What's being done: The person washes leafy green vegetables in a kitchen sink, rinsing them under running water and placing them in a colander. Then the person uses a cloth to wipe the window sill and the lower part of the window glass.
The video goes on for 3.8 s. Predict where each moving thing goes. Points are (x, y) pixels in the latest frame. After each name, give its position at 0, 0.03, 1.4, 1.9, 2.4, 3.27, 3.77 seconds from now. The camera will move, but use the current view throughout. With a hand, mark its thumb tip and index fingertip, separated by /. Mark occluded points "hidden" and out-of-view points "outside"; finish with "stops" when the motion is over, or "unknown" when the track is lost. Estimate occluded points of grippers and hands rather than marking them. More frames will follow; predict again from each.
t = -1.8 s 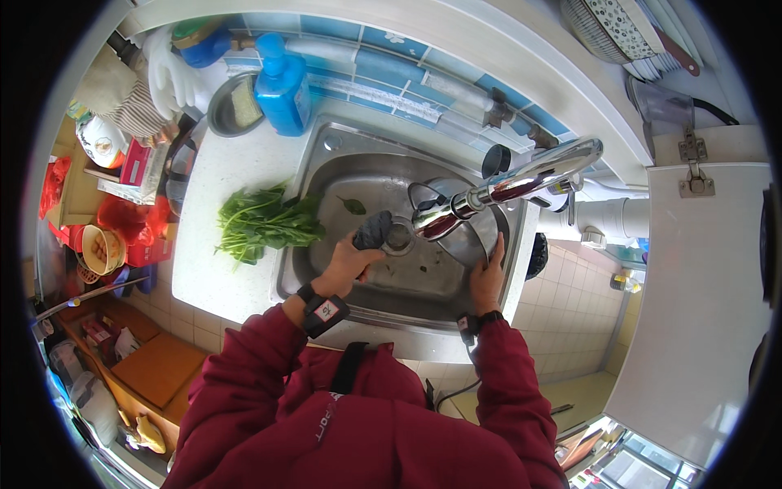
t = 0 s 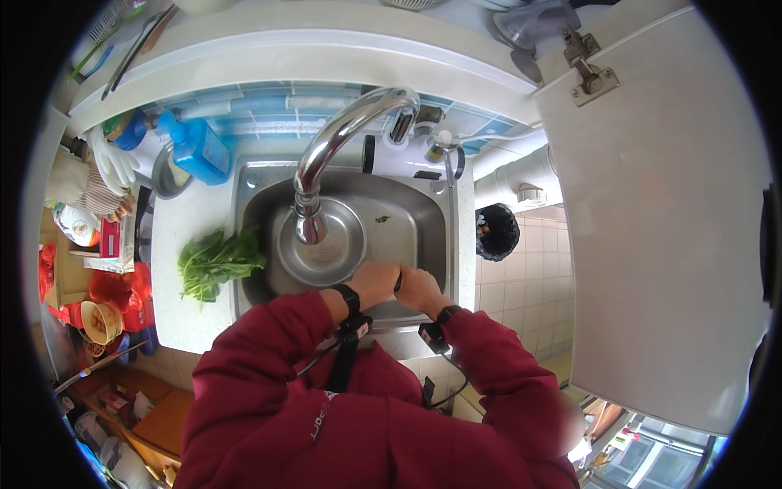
dark gray cloth: (398, 282) (399, 282) (363, 250) (373, 257) (356, 272) (426, 328) (456, 350)
left hand: (395, 288)/(389, 283) (396, 288)/(391, 284) (357, 240)/(359, 234) (327, 205)/(320, 200) (348, 246)/(344, 220) (400, 323)/(423, 323) (450, 379)/(482, 357)
right hand: (398, 284)/(398, 277) (398, 285)/(399, 278) (378, 262)/(375, 259) (421, 313)/(413, 312) (376, 331)/(374, 328) (407, 314)/(420, 296) (408, 311)/(418, 289)

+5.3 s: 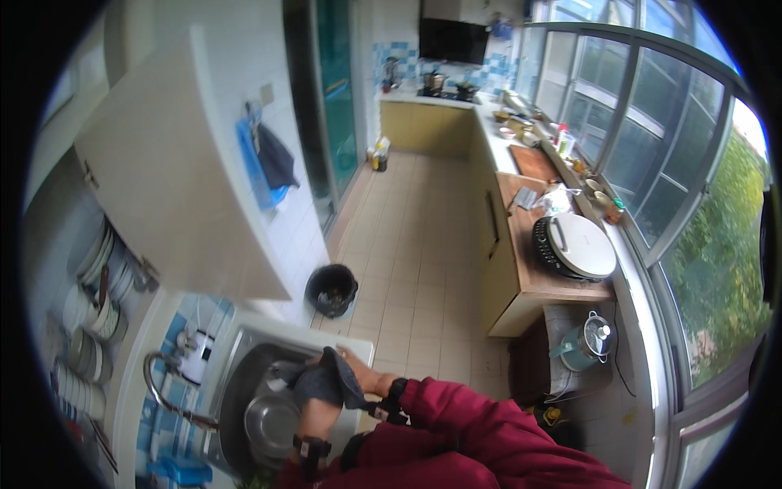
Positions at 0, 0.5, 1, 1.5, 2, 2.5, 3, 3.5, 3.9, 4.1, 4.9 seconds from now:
dark gray cloth: (328, 381) (315, 385) (282, 392) (345, 402) (277, 418) (301, 417) (468, 355) (602, 365) (591, 428) (552, 465) outside
left hand: (324, 371)/(324, 356) (321, 373)/(327, 359) (273, 387)/(283, 368) (344, 403)/(343, 396) (280, 422)/(269, 413) (289, 393)/(283, 389) (464, 381)/(472, 370) (519, 303)/(522, 302) (590, 299)/(594, 295) (613, 286)/(609, 297) outside
right hand: (331, 378)/(312, 358) (314, 372)/(296, 358) (320, 389)/(308, 372) (381, 398)/(376, 401) (390, 403)/(386, 406) (388, 401)/(382, 405) (450, 372)/(452, 361) (593, 353)/(591, 359) (589, 413)/(597, 411) (551, 449)/(567, 451) outside

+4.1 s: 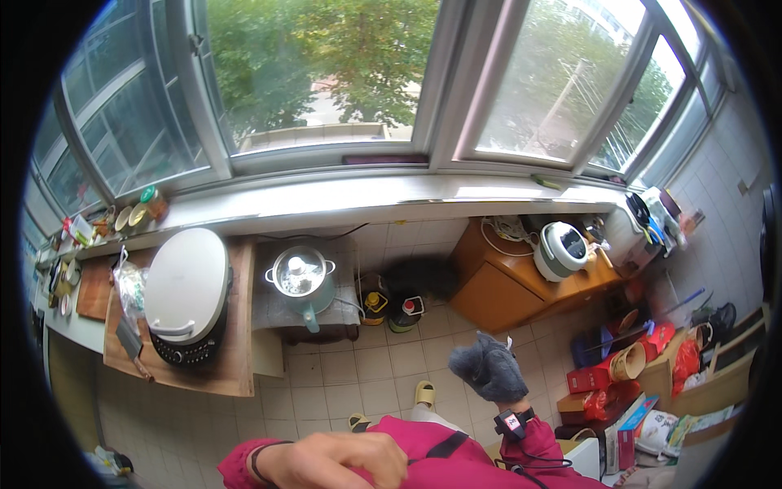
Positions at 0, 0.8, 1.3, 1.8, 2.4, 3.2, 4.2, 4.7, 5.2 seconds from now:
dark gray cloth: (489, 368) (599, 363) (611, 366) (624, 364) (649, 352) (681, 266) (634, 199) (630, 205) (626, 208)
left hand: outside (666, 407)/(656, 407) (680, 308)/(671, 320) (664, 239)/(659, 250) (626, 241)/(623, 245) (559, 192)/(558, 192) (538, 198)/(534, 197) (549, 199)/(547, 197) (559, 196)/(558, 194)
right hand: (466, 369)/(471, 352) (585, 349)/(595, 349) (604, 351)/(612, 355) (620, 355)/(626, 361) (648, 343)/(652, 346) (677, 267)/(680, 266) (632, 200)/(633, 197) (630, 204)/(633, 203) (626, 211)/(623, 209)

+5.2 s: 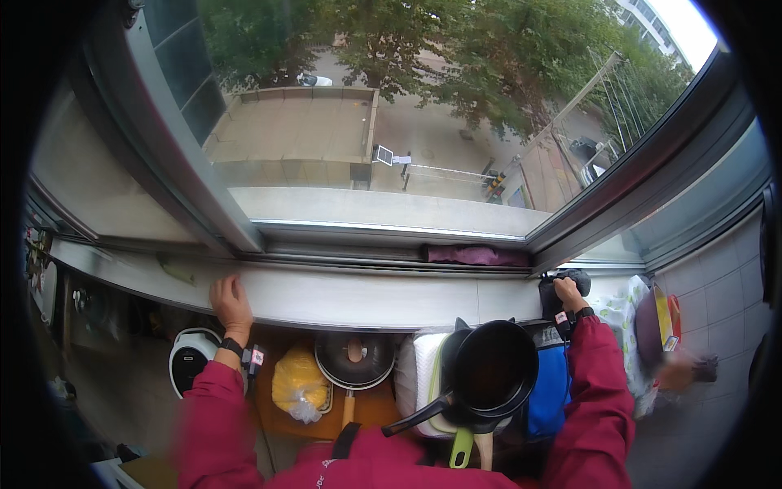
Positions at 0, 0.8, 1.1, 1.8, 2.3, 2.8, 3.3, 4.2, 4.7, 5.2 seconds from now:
dark gray cloth: (562, 289) (496, 293) (443, 303) (342, 284) (389, 301) (454, 296) (534, 295) (374, 302) (289, 291) (221, 285)
left hand: (235, 281)/(235, 277) (245, 281)/(244, 276) (246, 281)/(245, 276) (245, 282)/(244, 275) (244, 280)/(243, 275) (239, 280)/(238, 274) (236, 279)/(236, 275) (259, 281)/(256, 275) (189, 281)/(188, 264) (189, 284)/(187, 273)
right hand: (558, 296)/(556, 289) (496, 298)/(510, 292) (444, 302)/(453, 294) (332, 327)/(325, 295) (413, 313)/(380, 301) (481, 309)/(472, 292) (549, 305)/(552, 296) (385, 306)/(384, 305) (299, 303)/(297, 289) (244, 313)/(227, 289)

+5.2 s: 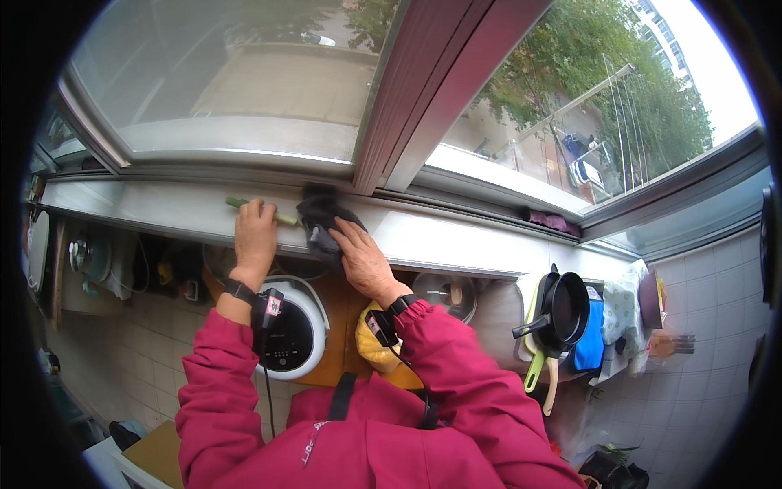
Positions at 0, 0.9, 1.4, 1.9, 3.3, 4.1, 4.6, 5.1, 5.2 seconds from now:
dark gray cloth: (325, 225) (349, 224) (354, 221) (377, 211) (179, 196) (107, 197) (98, 191) (143, 193) (149, 196)
green vegetable stalk: (262, 211) (408, 221) stops
left hand: (273, 223)/(273, 209) (408, 234)/(417, 220) (332, 299)/(331, 287) (188, 397)/(185, 391) (84, 317)/(84, 313) (77, 234)/(78, 225) (97, 213)/(98, 197) (139, 220)/(143, 202) (145, 222)/(149, 205)
right hand: (349, 256)/(335, 230) (358, 266)/(356, 235) (374, 253)/(361, 229) (401, 230)/(380, 209) (190, 219)/(179, 197) (109, 219)/(105, 203) (100, 215)/(96, 202) (146, 227)/(141, 211) (154, 232)/(148, 214)

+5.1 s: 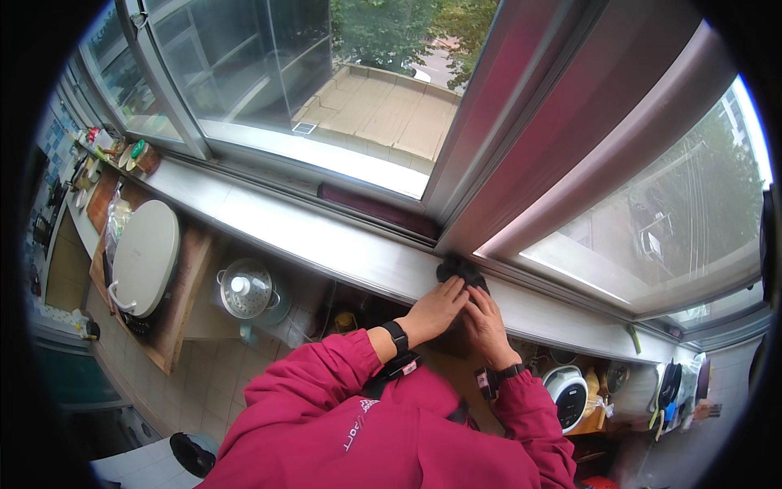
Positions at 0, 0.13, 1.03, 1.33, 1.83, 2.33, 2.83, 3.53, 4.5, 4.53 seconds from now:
dark gray cloth: (461, 279) (472, 286) (293, 235) (277, 233) (223, 220) (204, 203) (185, 202) (211, 209) (258, 222) (256, 220)
left hand: (452, 308)/(463, 290) (466, 313)/(475, 296) (283, 242)/(284, 230) (294, 235)/(280, 212) (232, 213)/(220, 194) (205, 189)/(192, 179) (185, 183)/(174, 175) (213, 193)/(208, 185) (249, 195)/(245, 193) (244, 193)/(240, 192)
right hand: (465, 318)/(462, 300) (478, 325)/(474, 307) (325, 265)/(314, 241) (338, 256)/(331, 237) (342, 255)/(335, 243) (343, 257)/(337, 246) (341, 258)/(335, 246) (335, 254)/(331, 242) stops

